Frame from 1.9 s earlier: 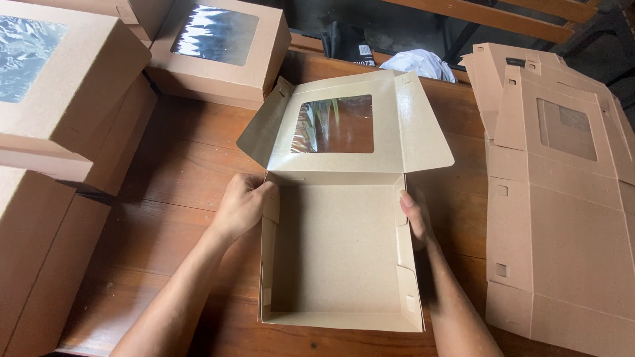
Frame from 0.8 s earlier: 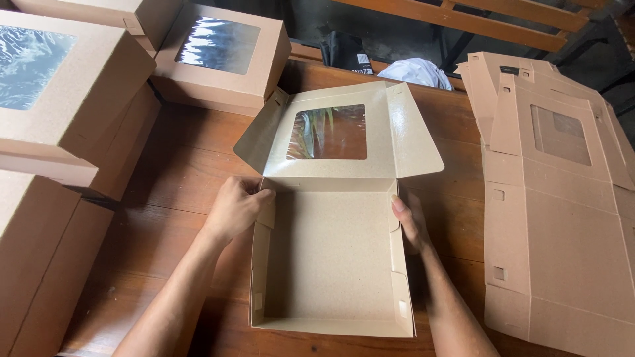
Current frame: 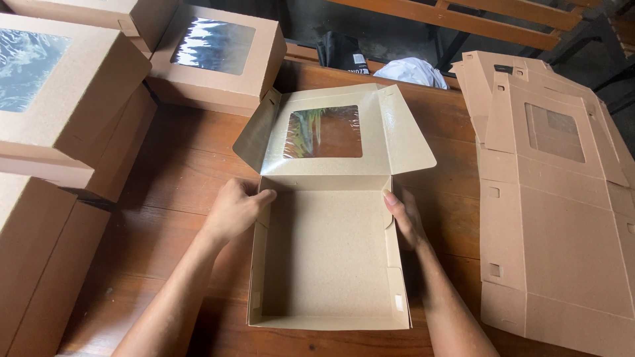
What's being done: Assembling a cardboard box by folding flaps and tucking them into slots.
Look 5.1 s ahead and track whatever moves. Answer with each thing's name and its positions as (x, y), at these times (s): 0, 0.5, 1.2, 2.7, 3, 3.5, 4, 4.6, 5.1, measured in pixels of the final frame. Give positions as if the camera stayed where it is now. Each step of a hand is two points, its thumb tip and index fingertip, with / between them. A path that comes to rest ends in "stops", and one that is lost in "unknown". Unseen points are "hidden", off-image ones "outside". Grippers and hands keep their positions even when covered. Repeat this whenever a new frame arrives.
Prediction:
brown cardboard box with window lid: (326, 191) (327, 192) (326, 195) (324, 193) (325, 193) (328, 189) (331, 190) (341, 194) (335, 193)
left hand: (267, 195)/(265, 210) (266, 196)/(266, 211) (260, 202)/(260, 220) (264, 202)/(267, 210) (263, 195)/(265, 205) (267, 168)/(242, 140) (259, 179)/(266, 149) (284, 191)/(276, 173) (275, 189)/(272, 149)
right hand: (382, 190)/(371, 177) (372, 184)/(372, 175) (367, 188)/(372, 179) (371, 191)/(361, 194) (374, 194)/(363, 188) (398, 175)/(400, 164) (389, 192)/(410, 154) (399, 192)/(420, 164) (400, 195)/(415, 180)

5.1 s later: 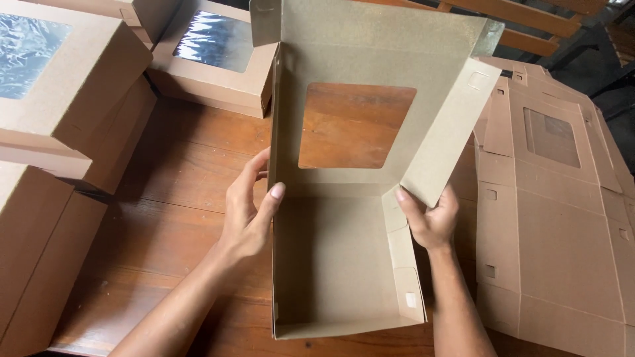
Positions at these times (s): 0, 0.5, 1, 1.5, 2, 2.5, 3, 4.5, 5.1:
brown cardboard box with window lid: (337, 192) (335, 200) (349, 203) (338, 197) (337, 198) (339, 195) (330, 189) (397, 129) (370, 117)
left hand: (279, 186)/(277, 146) (270, 202)/(225, 151) (266, 103)/(250, 55) (274, 82)/(276, 23) (264, 95)/(251, 18) (282, 99)/(278, 87) (271, 104)/(261, 50) (318, 170)/(320, 143) (281, 201)/(281, 185)
right hand: (401, 195)/(415, 182) (470, 208)/(532, 159) (500, 150)/(579, 131) (478, 134)/(592, 97) (490, 136)/(544, 124) (475, 148)/(512, 146) (442, 213)/(477, 153) (393, 218)/(429, 206) (410, 215)/(414, 207)

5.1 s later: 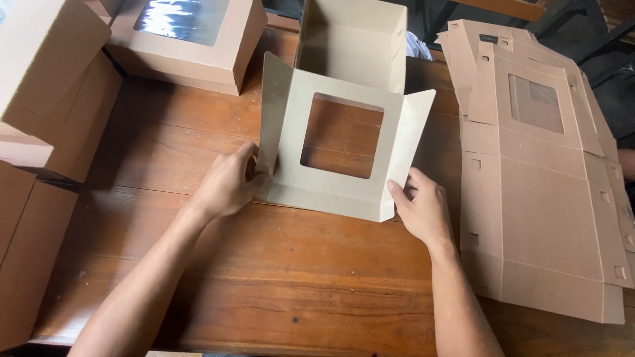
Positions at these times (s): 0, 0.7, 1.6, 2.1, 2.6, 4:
brown cardboard box with window lid: (348, 87) (331, 79) stops
left hand: (261, 180)/(260, 163) (313, 199)/(316, 180) (345, 219)/(344, 219) (338, 206)/(334, 203) (341, 210)/(338, 204) (346, 209)/(344, 202)
right hand: (393, 187)/(398, 179) (357, 212)/(371, 180) (367, 195)/(367, 195) (355, 202)/(357, 196) (352, 203)/(352, 195) (350, 204)/(355, 183)

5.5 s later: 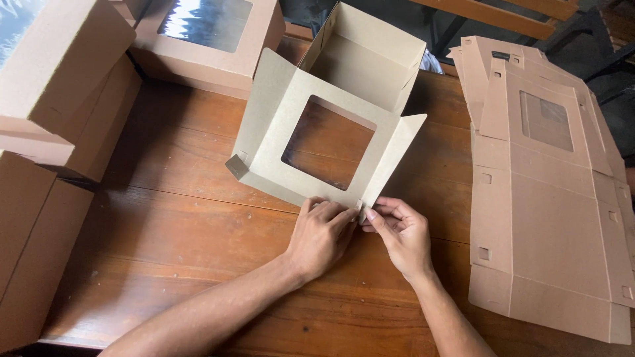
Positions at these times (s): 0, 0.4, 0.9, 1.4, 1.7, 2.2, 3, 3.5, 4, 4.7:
brown cardboard box with window lid: (348, 95) (348, 97) (347, 99) (347, 104) (347, 104) (346, 102) (354, 108) (359, 112) (362, 107) (369, 102)
left hand: (355, 220)/(356, 214) (356, 224)/(358, 219) (351, 223)/(348, 219) (354, 221)/(349, 221) (350, 220)/(349, 220) (348, 217)/(346, 220) (353, 228)/(349, 233) (360, 231)/(349, 234) (296, 178)/(284, 170) (297, 179)/(294, 188)
right hand: (370, 212)/(372, 200) (366, 215)/(371, 202) (363, 217)/(365, 207) (366, 217)/(362, 223) (367, 218)/(362, 226) (368, 215)/(361, 229) (364, 215)/(372, 244) (366, 216)/(375, 242) (386, 216)/(408, 187) (445, 193)/(454, 170)

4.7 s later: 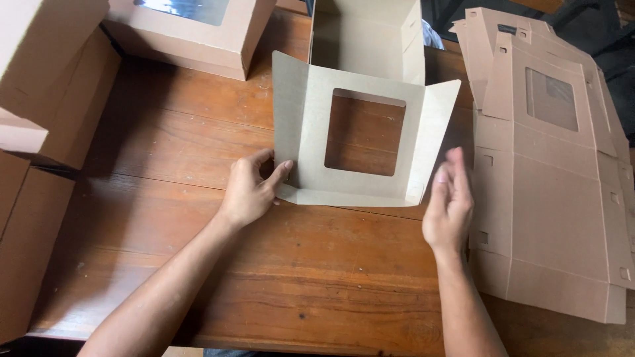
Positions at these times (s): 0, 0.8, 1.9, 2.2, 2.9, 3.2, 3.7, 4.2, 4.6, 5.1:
left hand: (290, 164)/(287, 173) (305, 169)/(305, 185) (312, 180)/(313, 172) (313, 181)/(311, 172) (317, 185)/(313, 175) (316, 183)/(311, 175) (320, 188)/(317, 176) (321, 189)/(319, 178) (323, 192)/(325, 188) (319, 192)/(321, 191)
right hand: (445, 176)/(455, 152) (320, 200)/(322, 200) (324, 193)/(320, 173) (323, 195)/(324, 174) (318, 197)/(321, 178) (317, 198)/(319, 179) (320, 198)/(326, 182) (317, 200)/(322, 181) (322, 197)/(319, 182) (323, 197)/(322, 183)

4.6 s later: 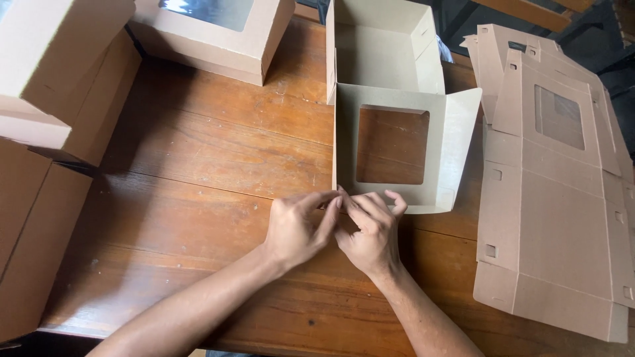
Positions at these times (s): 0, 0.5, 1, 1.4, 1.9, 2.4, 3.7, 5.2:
brown cardboard box with window lid: (391, 91) (392, 91) (393, 94) (391, 100) (388, 102) (377, 98) (374, 96) (368, 89)
left hand: (340, 200)/(343, 197) (337, 201)/(338, 199) (338, 202)/(340, 202) (337, 197)/(330, 202) (340, 203)/(315, 216) (284, 175)/(274, 184) (290, 186)/(278, 197) (293, 181)/(280, 193)
right hand: (337, 205)/(336, 191) (338, 205)/(339, 192) (334, 203)/(342, 208) (339, 207)/(342, 221) (334, 210)/(336, 227) (417, 192)/(420, 214) (405, 215)/(419, 234) (397, 194)/(410, 227)

